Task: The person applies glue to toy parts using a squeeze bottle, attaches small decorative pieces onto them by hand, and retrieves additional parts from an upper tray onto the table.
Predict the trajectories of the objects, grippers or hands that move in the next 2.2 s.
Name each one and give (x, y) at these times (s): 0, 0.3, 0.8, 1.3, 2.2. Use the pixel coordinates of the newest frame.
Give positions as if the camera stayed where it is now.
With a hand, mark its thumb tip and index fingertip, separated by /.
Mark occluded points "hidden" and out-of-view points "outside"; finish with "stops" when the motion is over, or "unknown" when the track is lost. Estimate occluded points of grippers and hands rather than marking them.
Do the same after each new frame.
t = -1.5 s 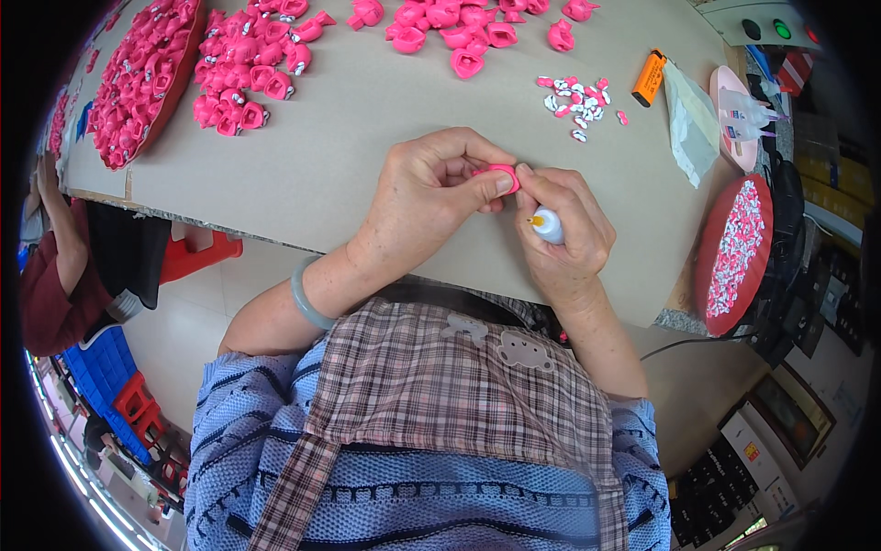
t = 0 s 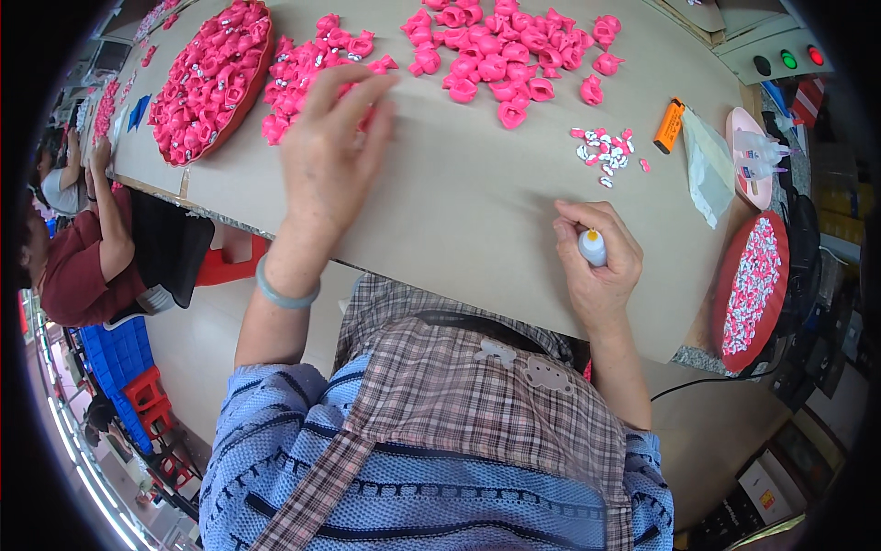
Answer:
glue squeeze bottle with yellow nozzle: (592, 247) (600, 245) (614, 244) (613, 235) (637, 244)
pink plastic toy part: (512, 113) (519, 113) (530, 155) (537, 200) (542, 207)
left hand: (385, 105)/(388, 83) (518, 124)/(514, 97) (524, 153)/(537, 130) (516, 182)/(545, 172) (524, 195)/(549, 186)

